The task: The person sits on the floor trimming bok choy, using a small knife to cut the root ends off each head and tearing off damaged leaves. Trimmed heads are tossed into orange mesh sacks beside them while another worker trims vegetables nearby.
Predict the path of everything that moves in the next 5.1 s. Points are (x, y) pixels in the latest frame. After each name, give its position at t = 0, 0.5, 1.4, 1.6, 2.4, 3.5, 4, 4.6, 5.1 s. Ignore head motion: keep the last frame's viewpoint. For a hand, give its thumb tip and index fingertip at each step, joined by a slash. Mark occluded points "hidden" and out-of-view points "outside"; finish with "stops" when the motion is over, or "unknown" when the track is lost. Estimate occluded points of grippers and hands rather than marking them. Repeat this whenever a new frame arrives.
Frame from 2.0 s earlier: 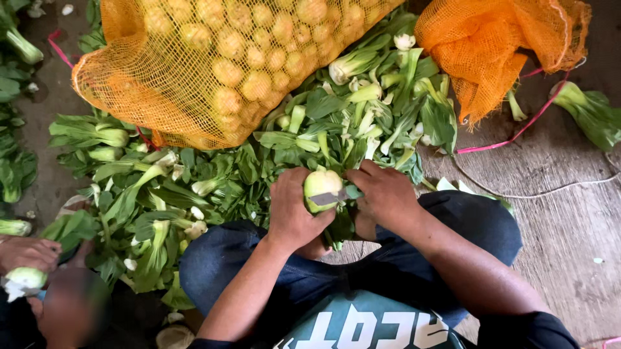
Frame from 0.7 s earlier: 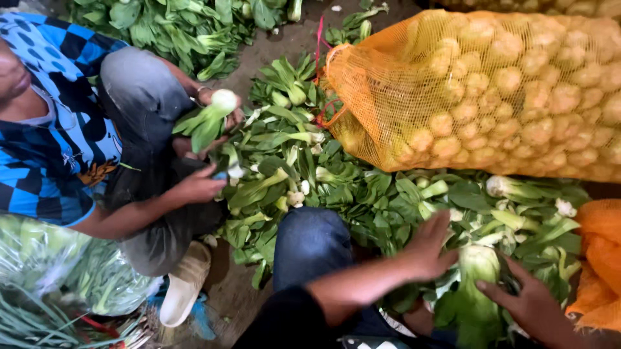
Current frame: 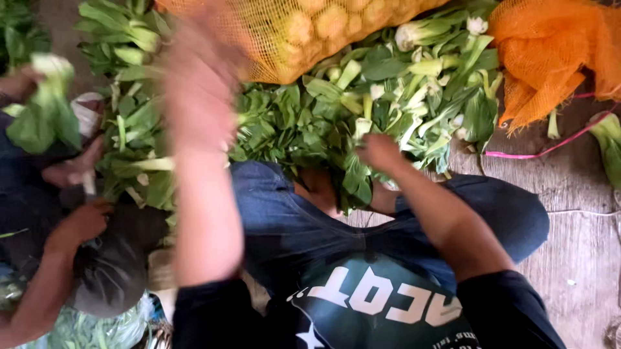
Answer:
small knife with green handle: hidden hidden (402, 155) (401, 159) (400, 180) (424, 142) (384, 119) (461, 112) (523, 105)
bok choy head: hidden hidden (353, 139) (366, 145) (396, 177) (399, 141) (366, 146) hidden hidden
orange mesh sack of potatoes: (301, 24) (301, 24) (301, 24) (301, 24) (301, 24) (301, 24) (301, 24) (301, 24) outside
left hand: (183, 51)/(181, 36) (288, 111)/(290, 93) (359, 146)/(343, 113) (374, 162)/(365, 131) (407, 200)/(399, 153) (378, 155)/(384, 120) (348, 138)/(359, 132) outside outside
right hand: (352, 153)/(361, 147) (331, 156)/(337, 153) (387, 174)/(375, 176) (421, 200)/(422, 189) (420, 194)/(425, 169) (415, 159)/(405, 118) (374, 127)/(378, 117) (453, 103)/(457, 83) (505, 107)/(508, 107)

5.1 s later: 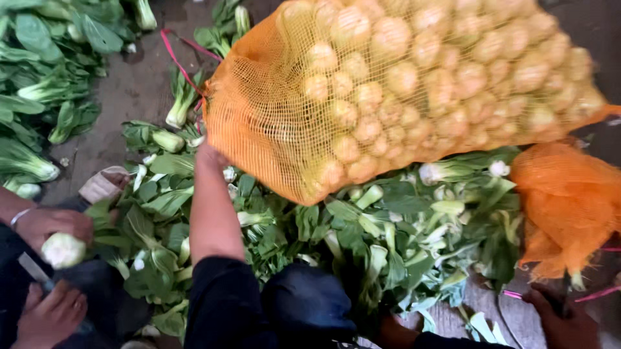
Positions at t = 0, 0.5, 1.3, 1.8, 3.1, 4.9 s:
small knife with green handle: (553, 299) (534, 306) (521, 322) (512, 320) (497, 323) outside
orange mesh sack of potatoes: (398, 92) (360, 114) (306, 155) (308, 163) (388, 121) (538, 215)
left hand: (233, 113)/(246, 110) (254, 95)/(265, 94) (253, 128)/(262, 126) (257, 145)/(265, 143) (222, 143)/(228, 136) (248, 326)/(180, 312)
right hand: (533, 295)/(535, 292) (511, 301)/(519, 293) (503, 321)/(515, 307) (498, 318)/(507, 308) (486, 328)/(490, 307) outside

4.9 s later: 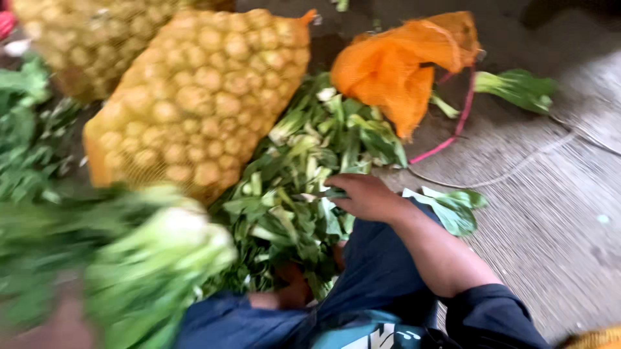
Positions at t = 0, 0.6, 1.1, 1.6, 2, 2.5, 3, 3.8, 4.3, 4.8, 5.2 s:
small knife with green handle: (325, 194) (337, 179) (311, 209) (282, 244) (304, 218) (298, 262) (300, 234) (306, 211) (309, 198) (306, 193) (304, 188)
orange mesh sack of potatoes: (199, 107) (169, 151) (176, 140) (133, 176) stops
bunch of bok choy: (155, 262) (237, 197) stops
small bok choy head: hidden hidden hidden (277, 258) (272, 265) (276, 273) (280, 282) (309, 240) hidden hidden hidden
large bok choy head: hidden hidden hidden (241, 202) (241, 202) (241, 202) (241, 202) (241, 202) (241, 202) (252, 214) (259, 222)
left hand: (97, 255)/(51, 265) (217, 192)/(201, 195) (195, 193)/(180, 197) (282, 259)/(276, 233) (276, 269)/(281, 243) (280, 287)/(290, 259) (281, 293)/(291, 266) (291, 238)/(305, 221) (246, 230)/(241, 212) (266, 200)/(260, 184) (277, 199)/(262, 188)
right hand: (331, 201)/(327, 184) (340, 186)/(337, 172) (251, 185)/(272, 174) (286, 255)/(274, 223) (314, 224)/(306, 196) (309, 267)/(296, 241) (316, 252)/(308, 232) (306, 208)/(304, 190) (296, 204)/(297, 191) (323, 205)/(311, 194) (304, 201)/(308, 189)

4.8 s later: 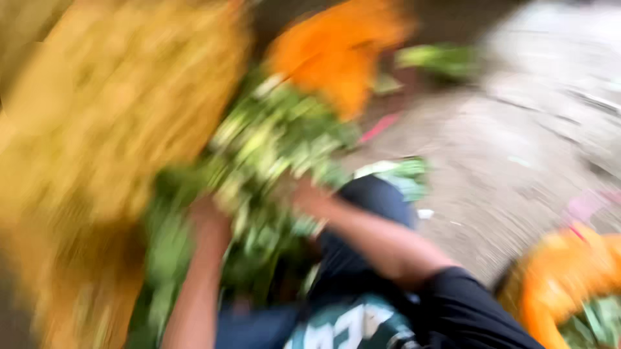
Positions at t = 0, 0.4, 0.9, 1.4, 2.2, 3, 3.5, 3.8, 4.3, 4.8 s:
small knife with green handle: (270, 189) (267, 185) (268, 244) (254, 253) (250, 238) hidden hidden (266, 181) (268, 190) (260, 209)
large bok choy head: (213, 225) (223, 232) (237, 243) (240, 251) (235, 236) (289, 227) (230, 237) hidden hidden hidden
left hand: (226, 206)/(215, 191) (238, 203)/(219, 195) (251, 252)/(211, 236) (252, 257)/(216, 243) (230, 242)/(223, 220) (281, 226)/(279, 210) (209, 254)/(208, 243) unknown
right hand: (289, 199)/(274, 189) (270, 198)/(270, 185) (291, 239)/(269, 223) (277, 250)/(261, 233) (251, 269)/(248, 222) (283, 214)/(287, 192) (265, 188)/(265, 186) (255, 194)/(261, 187) (255, 205)/(255, 198) (267, 212)/(252, 196)

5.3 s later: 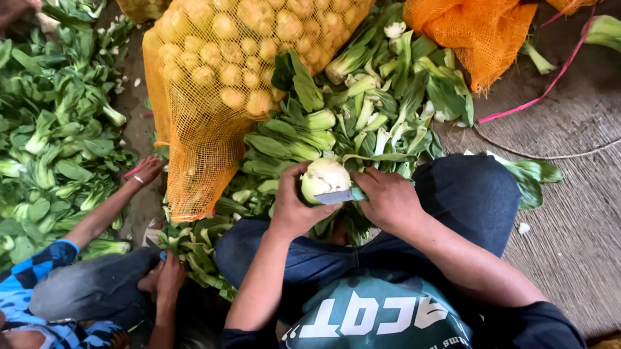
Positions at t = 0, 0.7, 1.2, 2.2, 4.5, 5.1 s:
small knife with green handle: (342, 196) (368, 153) hidden hidden (391, 45) (320, 48)
bok choy head: (325, 184) (331, 195) (342, 184) (376, 182) hidden hidden
left hand: (339, 206)/(309, 166) (348, 213)/(308, 176) (346, 193)/(335, 151) (375, 86)/(347, 38) (36, 91)/(32, 82) (305, 156)/(301, 145)
right hand: (363, 201)/(355, 175) (385, 165)/(387, 156) (360, 203)/(358, 158) (394, 194)/(388, 148) (403, 75)/(419, 79) (307, 40)/(321, 59)

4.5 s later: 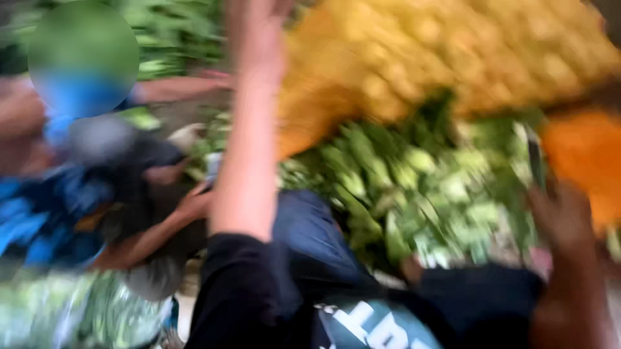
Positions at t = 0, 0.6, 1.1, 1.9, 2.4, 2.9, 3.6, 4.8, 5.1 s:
small knife with green handle: (535, 160) (472, 115) (502, 199) (503, 242) (438, 244) (472, 238) hidden (466, 256) (442, 254)
bok choy head: hidden hidden hidden (435, 228) (434, 236) (434, 232) (437, 267) (442, 251) (439, 246)
left hand: outside (392, 187)/(395, 176) (426, 147)/(431, 134) (426, 232)/(432, 202) (422, 248)/(433, 215) (423, 244)/(431, 214) (429, 206)/(426, 166) (442, 269)/(440, 231) (440, 264)/(436, 228)
right hand: (525, 190)/(532, 202) (468, 101)/(464, 122) (502, 213)/(508, 215) (496, 246)/(507, 230) (456, 264)/(464, 240) (472, 254)/(478, 242) (441, 279)/(446, 239) (467, 268)/(469, 247) (460, 275)/(466, 251)

